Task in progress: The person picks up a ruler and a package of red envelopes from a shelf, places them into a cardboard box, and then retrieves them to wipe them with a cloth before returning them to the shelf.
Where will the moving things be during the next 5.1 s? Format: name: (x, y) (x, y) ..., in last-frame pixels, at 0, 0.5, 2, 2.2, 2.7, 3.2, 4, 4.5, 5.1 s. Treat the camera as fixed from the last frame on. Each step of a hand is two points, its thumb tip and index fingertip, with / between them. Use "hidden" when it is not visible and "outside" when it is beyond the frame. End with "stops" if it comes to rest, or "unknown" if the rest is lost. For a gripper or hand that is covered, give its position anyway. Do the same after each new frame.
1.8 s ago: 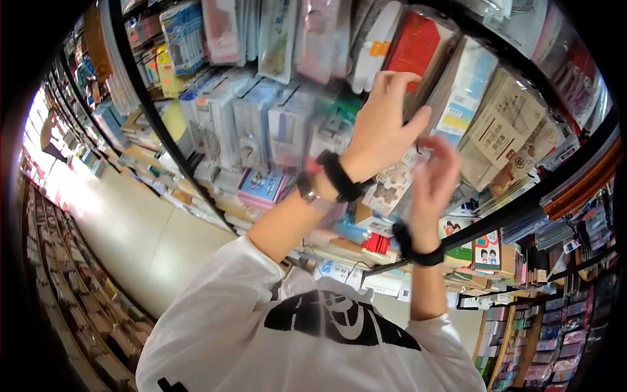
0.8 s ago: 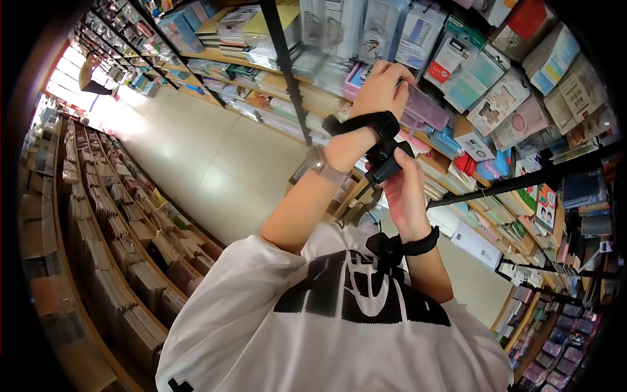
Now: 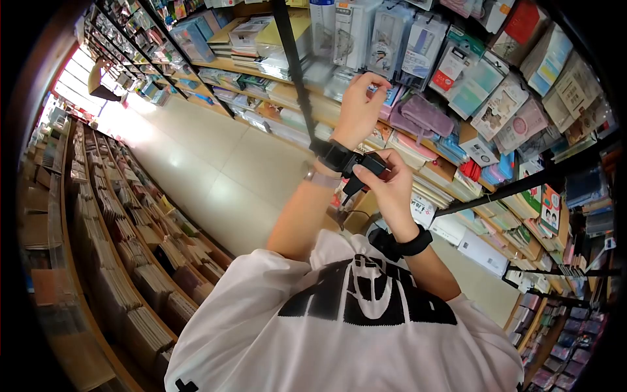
clear packaged ruler set: hidden hidden (349, 199) (349, 199) (349, 199) (349, 199) (345, 196) (345, 199) (330, 187)
left hand: (383, 88)/(386, 85) (383, 95)/(381, 92) (364, 197)/(359, 193) (351, 208)/(346, 208) (332, 205)/(328, 205) (343, 206)/(334, 200) (341, 203)/(341, 202) (340, 209)/(341, 209) (324, 196)/(324, 198)
right hand: (354, 166)/(367, 159) (366, 159)/(380, 145) (364, 171)/(362, 166) (354, 190)/(354, 190) (352, 211)/(352, 211) (354, 206)/(354, 207) (357, 210)/(357, 211) (364, 201)/(364, 202) (346, 190)/(345, 191)

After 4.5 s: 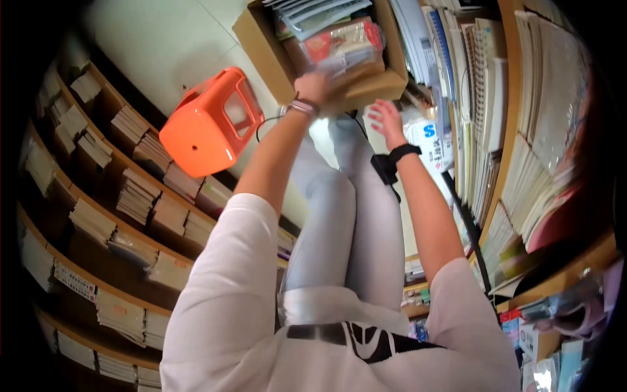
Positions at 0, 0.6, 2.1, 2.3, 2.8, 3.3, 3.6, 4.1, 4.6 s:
clear packaged ruler set: (345, 64) (322, 81) outside outside hidden hidden hidden hidden hidden
left hand: (323, 81)/(324, 80) (280, 132)/(277, 131) outside outside unknown
right hand: (377, 101)/(375, 98) (362, 128)/(358, 111) outside unknown

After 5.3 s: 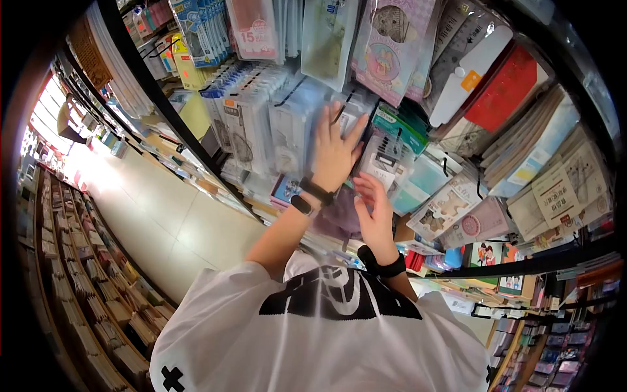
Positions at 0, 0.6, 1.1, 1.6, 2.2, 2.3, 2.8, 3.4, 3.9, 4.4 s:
clear packaged ruler set: (349, 127) (339, 149) (339, 149) (339, 149) (339, 149) (339, 149) (339, 149) (339, 149) (339, 149) hidden
clear packaged ruler set: hidden hidden (295, 269) (295, 269) (297, 271) (298, 271) (289, 274) (280, 285) (295, 231) (327, 176)
left hand: (359, 142)/(366, 111) (282, 258)/(279, 239) (275, 310)/(275, 304) (290, 283)/(287, 279) (292, 283)/(291, 284) (291, 284)/(292, 285) (275, 289)/(275, 288) (253, 314)/(249, 298) (270, 227)/(259, 195) (312, 171)/(313, 131)
right hand: (359, 196)/(363, 171) (327, 265)/(329, 247) (300, 318)/(298, 312) (294, 308)/(294, 305) (298, 303)/(298, 303) (300, 301)/(299, 301) (306, 295)/(310, 290) (282, 298)/(284, 288) (306, 241)/(304, 213) (336, 166)/(339, 134)

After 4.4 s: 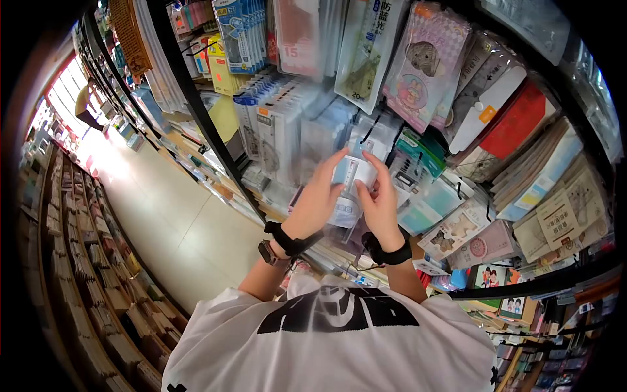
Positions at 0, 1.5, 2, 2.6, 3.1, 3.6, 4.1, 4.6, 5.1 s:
clear packaged ruler set: (350, 191) (364, 164) (371, 159) hidden hidden hidden (368, 167) stops
clear packaged ruler set: hidden hidden hidden (299, 281) (299, 281) (295, 292) (297, 301) (294, 279) (343, 219)
left hand: (340, 184)/(345, 148) (365, 174)/(371, 144) (344, 193)/(355, 163) (300, 310)/(297, 306) (291, 297)/(290, 296) (295, 302)/(293, 301) (292, 310)/(290, 310) (278, 289)/(262, 265) (335, 218)/(334, 186)
right hand: (361, 183)/(367, 153) (352, 208)/(358, 183) (334, 221)/(340, 196) (298, 304)/(304, 298) (324, 305)/(326, 299) (315, 307)/(316, 303) (306, 304)/(299, 307) (302, 282)/(304, 267) (350, 223)/(370, 194)

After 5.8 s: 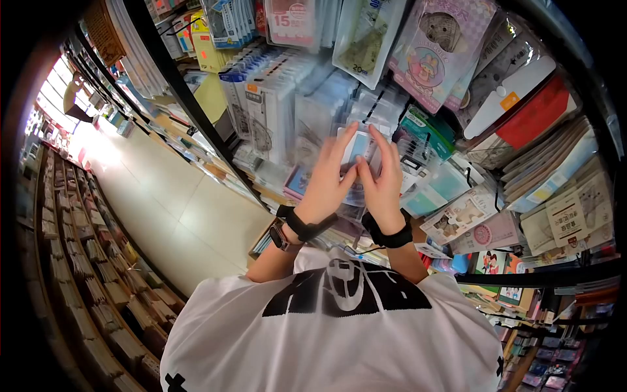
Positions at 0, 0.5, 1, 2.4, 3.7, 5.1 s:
left hand: (354, 164)/(355, 122) (355, 158)/(358, 117) (365, 159)/(360, 127) (296, 258)/(290, 232) (359, 334)/(366, 318) (356, 341)/(352, 324)
right hand: (363, 158)/(372, 127) (365, 155)/(375, 122) (347, 183)/(368, 144) (296, 268)/(304, 241) (358, 350)/(378, 337) (358, 350)/(365, 333)

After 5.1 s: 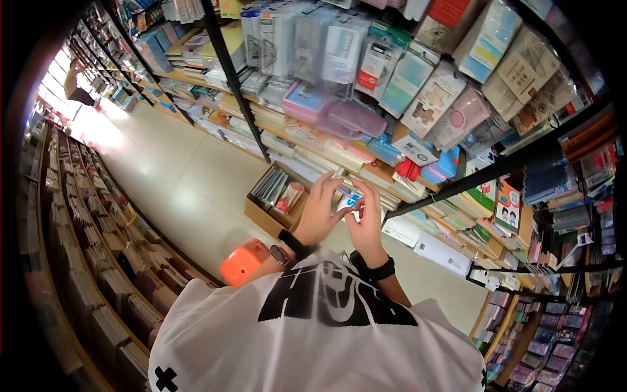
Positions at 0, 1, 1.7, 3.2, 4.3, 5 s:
left hand: (348, 208)/(342, 177) (284, 197)/(279, 173) (281, 200)/(281, 196) (282, 203)/(289, 191) (280, 204)/(284, 196) (280, 202)/(283, 199)
right hand: (351, 211)/(354, 179) (284, 198)/(281, 168) (283, 198)/(277, 168) (279, 198)/(277, 169) (278, 202)/(275, 173) (276, 203)/(274, 174)

